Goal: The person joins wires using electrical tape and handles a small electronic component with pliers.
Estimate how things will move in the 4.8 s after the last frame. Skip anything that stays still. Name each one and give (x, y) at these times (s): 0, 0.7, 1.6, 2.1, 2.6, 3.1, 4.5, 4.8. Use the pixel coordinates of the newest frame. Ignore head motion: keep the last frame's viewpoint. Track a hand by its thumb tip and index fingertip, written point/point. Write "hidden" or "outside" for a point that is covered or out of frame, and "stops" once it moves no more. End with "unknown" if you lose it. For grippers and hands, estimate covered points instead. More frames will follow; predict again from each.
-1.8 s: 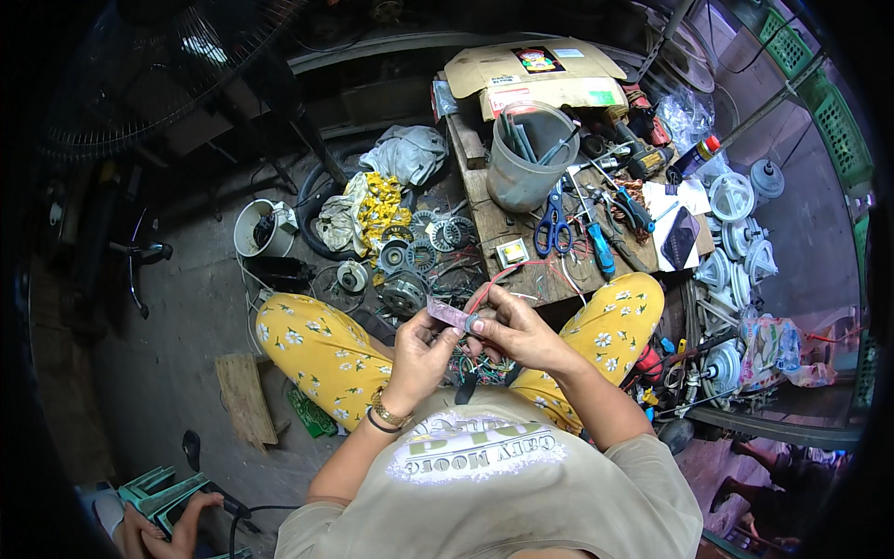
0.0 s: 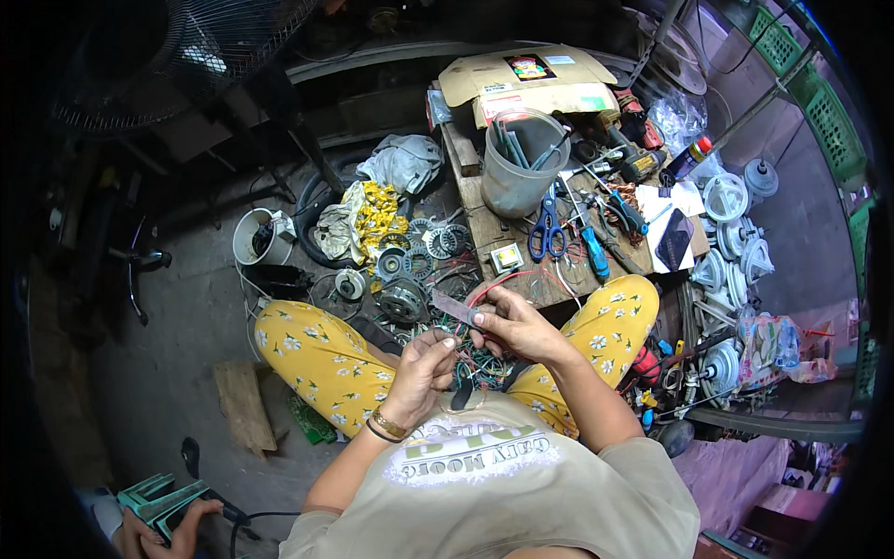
red-handled utility knife: (478, 320) (483, 316) (522, 284) (481, 310) (477, 318) (504, 240) (499, 271) (482, 290)
short red wire: (482, 292) (479, 298) (471, 316) (445, 305) (466, 294) (478, 255) (453, 267) (441, 292)
left hand: (451, 340)/(453, 344) (454, 344)/(452, 346) (442, 341)/(440, 337) (437, 311)/(431, 314) (458, 325)/(455, 326) (446, 332)/(441, 336) (393, 303)/(380, 275) (434, 267)/(448, 270)
right hand: (473, 316)/(466, 307) (478, 308)/(473, 302) (499, 299)/(510, 285) (450, 305)/(454, 307) (473, 259)/(472, 264) (505, 168)/(508, 173) (466, 272)/(462, 267) (481, 299)/(460, 279)

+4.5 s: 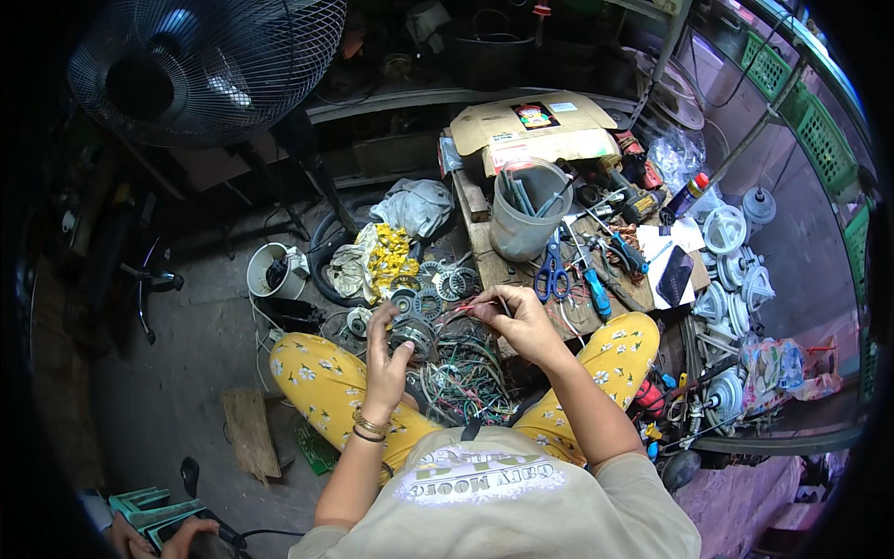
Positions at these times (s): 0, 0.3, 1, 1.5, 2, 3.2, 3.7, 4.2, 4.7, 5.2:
red-handled utility knife: (507, 310) (491, 327) (512, 319) (522, 329) (483, 337) (495, 344) (578, 253) (586, 288) stops
short red wire: (465, 306) (454, 329) (472, 322) (476, 309) (483, 313) (490, 331) (478, 325) (477, 333) (496, 315) (502, 290)
left hand: (408, 338)/(396, 312) (448, 305)/(461, 309) (467, 330)/(461, 330) (458, 329)/(459, 333) (461, 342)/(462, 333) (474, 361)/(478, 358) (466, 349)/(463, 349) (467, 340)/(465, 335) (488, 347)/(486, 350) (417, 320)/(421, 326)
right hand: (477, 311)/(473, 306) (490, 336)/(472, 317) (480, 316)/(477, 320) (504, 303)/(489, 288) (476, 338)/(472, 326) (497, 344)/(488, 332) (575, 259)/(579, 242) (485, 334)/(485, 327) (498, 277)/(491, 285) (506, 290)/(499, 286)

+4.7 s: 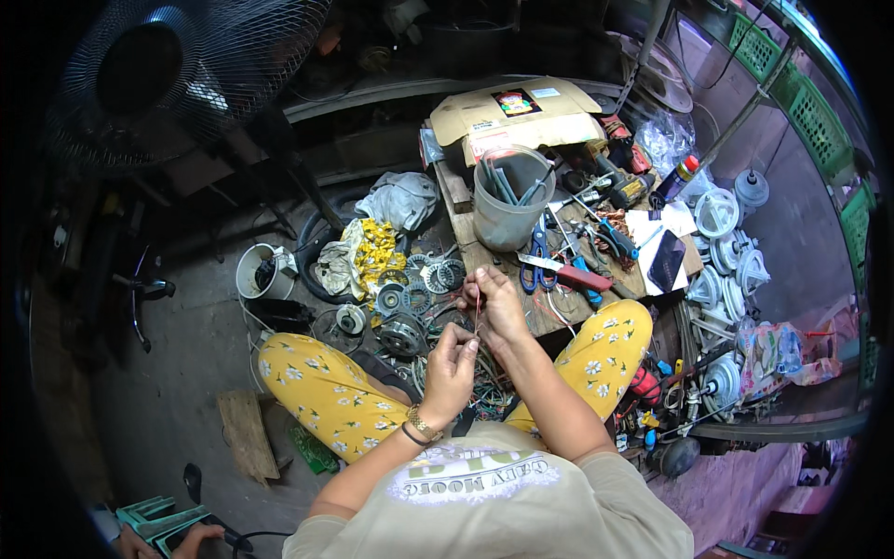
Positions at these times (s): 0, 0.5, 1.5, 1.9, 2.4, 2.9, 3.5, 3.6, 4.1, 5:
short red wire: (478, 306) (481, 281) hidden hidden hidden hidden hidden hidden hidden hidden
left hand: (472, 340)/(469, 343) (397, 315)/(402, 321) (457, 339)/(454, 332) (431, 323)/(451, 306) (422, 330)/(445, 326) (463, 343)/(459, 312) (438, 339)/(449, 311) (451, 344)/(466, 314) (447, 330)/(471, 306) (479, 162)/(497, 158)
right hand: (478, 267)/(471, 276) (485, 281)/(478, 277) (497, 273)/(484, 291) (464, 304)/(468, 299) (457, 349)/(454, 325) (472, 312)/(458, 287) (454, 341)/(449, 304) (468, 314)/(466, 280) (466, 320)/(467, 273) (572, 276)/(571, 257)

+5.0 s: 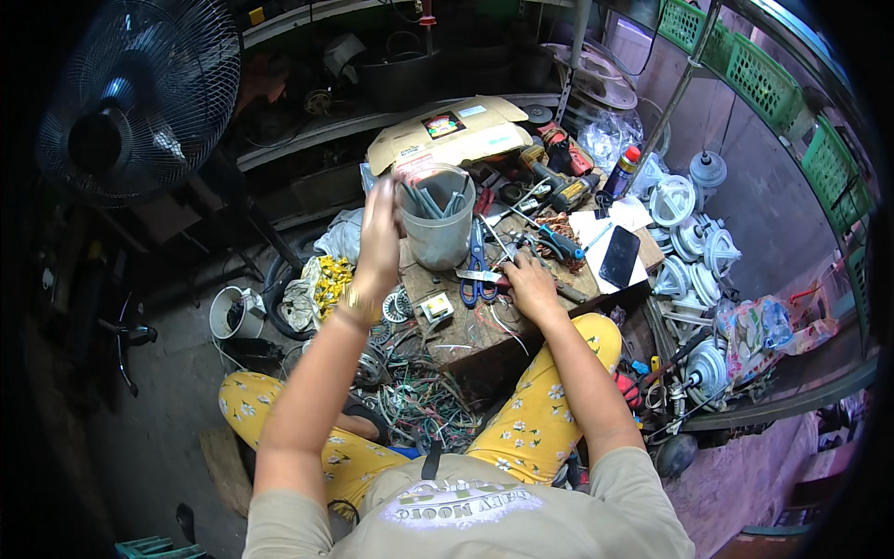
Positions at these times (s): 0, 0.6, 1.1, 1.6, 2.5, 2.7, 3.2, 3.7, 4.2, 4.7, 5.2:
red-handled utility knife: (503, 279) (590, 270) (561, 281) (513, 305) (522, 255) (534, 259) (494, 276) (445, 287) (617, 162) (571, 119) (573, 142)
long red wire: hidden (491, 295) (500, 290) (498, 296) (423, 355) (393, 345) (269, 361) (438, 102) (528, 38) (547, 82) hidden
left hand: (383, 184)/(405, 179) (486, 265)/(490, 256) (501, 295)/(499, 289) (480, 333)/(473, 337) (353, 443)/(355, 438) (292, 419)/(299, 421) (249, 362)/(247, 354) (413, 98)/(419, 86) (480, 87)/(491, 92) (521, 97)/(524, 102) (501, 138)/(502, 127)
right hand: (514, 288)/(510, 269) (572, 267)/(573, 265) (558, 269)/(556, 274) (507, 264)/(496, 270) (528, 216)/(522, 218) (528, 213)/(519, 217) (500, 283)/(504, 277) (414, 324)/(404, 276) (600, 134)/(593, 144) (558, 91)/(553, 95) (561, 141)/(578, 132)

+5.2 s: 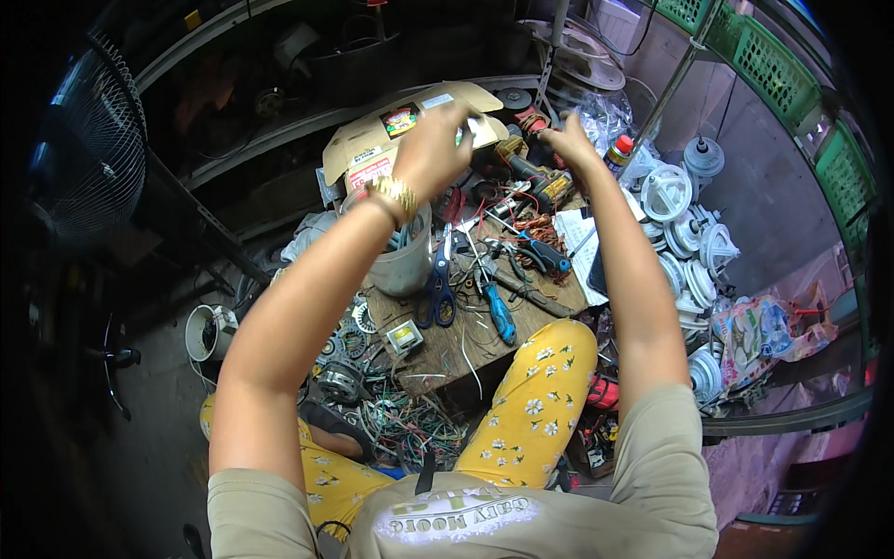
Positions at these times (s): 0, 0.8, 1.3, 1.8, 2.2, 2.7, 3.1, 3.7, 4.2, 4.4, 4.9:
red-handled utility knife: (556, 133) (501, 352) (488, 386) (443, 437) (421, 463) (407, 461) (410, 451) (411, 444) (376, 451) (379, 462) (374, 468)
small yellow connector: hidden hidden (422, 343) (367, 417) (379, 429) (378, 437) (378, 430) stops
left hand: (468, 137)/(468, 123) (461, 281)/(460, 277) (411, 348)/(426, 326) (344, 412)/(383, 410) (368, 436)/(375, 415) (377, 454)/(369, 435) (374, 440)/(372, 430) (377, 431)/(386, 407) (377, 428)/(375, 412) (377, 430)/(378, 418) (390, 434)/(373, 439)
right hand: (541, 132)/(561, 120) (497, 326)/(504, 307) (483, 346)/(478, 317) (459, 411)/(452, 362) (400, 442)/(404, 411) (391, 443)/(391, 423) (390, 438)/(392, 418) (392, 425)/(389, 412) (394, 440)/(400, 397) (396, 448)/(393, 411) (392, 455)/(386, 423)

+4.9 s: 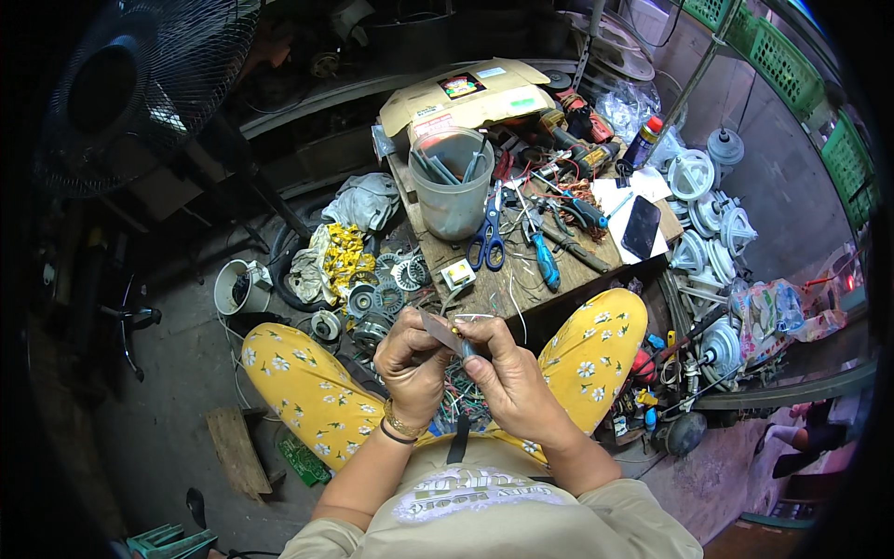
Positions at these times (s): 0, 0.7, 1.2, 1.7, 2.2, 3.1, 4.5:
red-handled utility knife: (465, 349) (537, 297) (495, 201) stops
small yellow connector: (455, 328) (450, 299) (466, 310) (438, 266) (433, 272) (429, 275) (475, 299)
dark-handled pliers: (559, 218) (559, 218) (564, 215) (570, 213) (574, 211) (560, 213) (519, 307)
left hand: (464, 340)/(446, 344) (451, 305)/(447, 301) (467, 313)/(464, 307) (431, 272)/(437, 261) (422, 280)/(433, 266) (424, 283)/(429, 269) (474, 303)/(472, 297)
right hand: (466, 358)/(464, 324) (545, 278)/(530, 278) (549, 188)/(550, 187) (560, 208)/(567, 204) (573, 198)/(583, 195) (568, 245)/(583, 238) (544, 324)/(541, 317)

